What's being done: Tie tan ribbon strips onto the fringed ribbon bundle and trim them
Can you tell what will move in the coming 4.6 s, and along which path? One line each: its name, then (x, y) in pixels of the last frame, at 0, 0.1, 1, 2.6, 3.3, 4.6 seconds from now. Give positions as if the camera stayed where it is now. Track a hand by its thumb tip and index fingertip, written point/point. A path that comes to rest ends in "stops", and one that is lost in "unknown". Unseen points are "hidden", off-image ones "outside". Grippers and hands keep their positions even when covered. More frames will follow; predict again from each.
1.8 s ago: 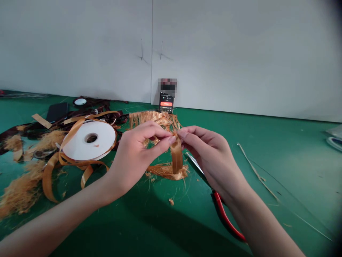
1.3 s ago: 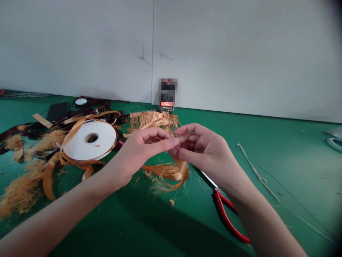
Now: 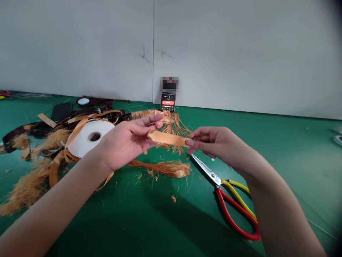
long tan ribbon: (56, 166) (56, 166) (56, 166) (103, 173) (103, 162) (138, 160)
left hand: (153, 132)/(163, 119) (151, 128)/(159, 116) (114, 144)/(108, 122) (101, 116)/(103, 117) (118, 186)/(125, 181) (83, 179)/(63, 186)
right hand: (184, 146)/(188, 147) (187, 147)/(191, 150) (214, 156)/(214, 160) (207, 162)/(205, 159) (205, 162)/(205, 165) (198, 163)/(192, 171)

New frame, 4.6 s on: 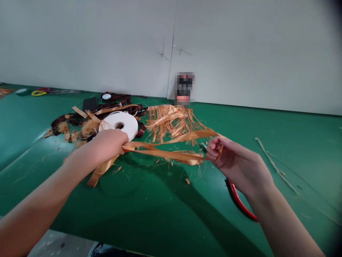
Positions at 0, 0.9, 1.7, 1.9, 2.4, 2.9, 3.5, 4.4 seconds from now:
red and yellow handled scissors: (233, 190) (233, 190) (233, 190) (233, 190) (233, 190) (233, 190) (233, 190) (234, 178)
long tan ribbon: (160, 144) (166, 204) (166, 142) (164, 134) (162, 154) (169, 149) (162, 156) (135, 158)
left hand: (125, 150)/(117, 151) (165, 145)/(159, 157) (119, 130)/(120, 134) (94, 107)/(88, 109) (138, 147)/(142, 141) (201, 188)/(204, 149) (162, 162)/(154, 171) (135, 152)/(134, 155)
right hand: (218, 138)/(213, 144) (169, 154)/(173, 141) (260, 145)/(271, 150) (261, 143)/(276, 151) (221, 151)/(223, 159) (220, 165)/(218, 171) (214, 155)/(210, 161) (234, 178)/(243, 175)

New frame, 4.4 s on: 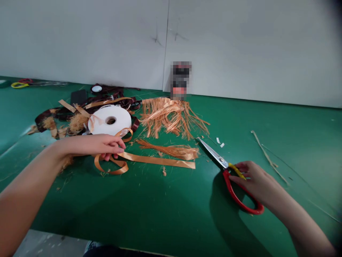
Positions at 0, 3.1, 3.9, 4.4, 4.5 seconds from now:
red and yellow handled scissors: (230, 173) hidden hidden (219, 172) (222, 164)
long tan ribbon: (123, 156) (132, 165) (127, 161) (116, 148) (75, 127)
left hand: (124, 150)/(124, 152) (143, 171)/(153, 157) (139, 167)/(148, 153) (128, 130)/(130, 130) (136, 142)/(138, 142)

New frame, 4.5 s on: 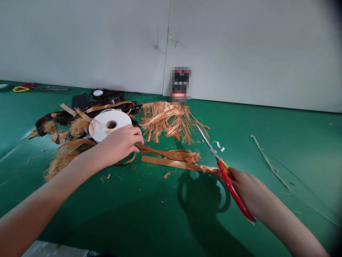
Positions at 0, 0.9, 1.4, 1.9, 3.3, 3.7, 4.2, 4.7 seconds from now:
red and yellow handled scissors: (223, 170) (226, 159) stops
tan ribbon strip: (176, 164) (191, 139) (198, 152) (194, 153) (188, 155) (189, 157) (188, 157) (187, 155)
left hand: (138, 147)/(139, 148) (157, 117)/(171, 123) (183, 123)/(188, 115) (186, 128)/(187, 117) (188, 129)/(187, 135) (189, 135)/(185, 138) (192, 133)/(188, 138) (196, 127)/(189, 135)
right hand: (218, 171)/(221, 184) (218, 141)/(224, 144) (183, 134)/(189, 132) (181, 136)/(188, 137) (189, 119)/(194, 115) (200, 112)/(203, 109) (195, 121)/(200, 113) (197, 119)/(204, 117)

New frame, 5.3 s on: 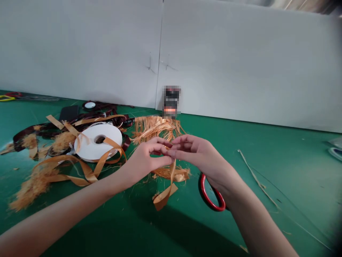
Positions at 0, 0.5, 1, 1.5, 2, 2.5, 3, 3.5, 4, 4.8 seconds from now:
tan ribbon strip: (168, 188) (170, 188) (171, 188) (168, 186) (168, 185) (166, 185) (165, 182) (167, 182) (165, 181) (162, 180)
left hand: (174, 159)/(172, 163) (177, 166)/(174, 170) (177, 166)/(171, 171) (175, 165)/(166, 171) (175, 164)/(166, 170) (174, 160)/(167, 168) (175, 157)/(168, 160) (176, 163)/(171, 166) (174, 165)/(168, 168) (173, 162)/(166, 167)
right hand: (167, 149)/(174, 144) (170, 152)/(176, 145) (171, 151)/(178, 145) (173, 146)/(179, 140) (174, 150)/(179, 142) (174, 154)/(178, 143) (176, 156)/(179, 145) (176, 154)/(177, 145) (177, 148)/(181, 141) (177, 143)/(181, 138)

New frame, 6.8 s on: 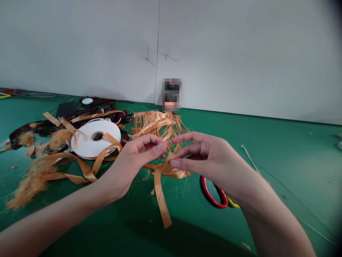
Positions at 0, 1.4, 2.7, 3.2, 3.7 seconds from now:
tan ribbon strip: (159, 187) (156, 191) (154, 197) (153, 198) (150, 203)
left hand: (169, 143)/(166, 151) (175, 157)/(167, 150) (176, 163)/(169, 154) (177, 165)/(172, 156) (173, 165)/(168, 159)
right hand: (170, 160)/(172, 144) (180, 144)/(186, 130) (193, 129)/(201, 123) (204, 125)/(228, 128) (209, 124)/(235, 132)

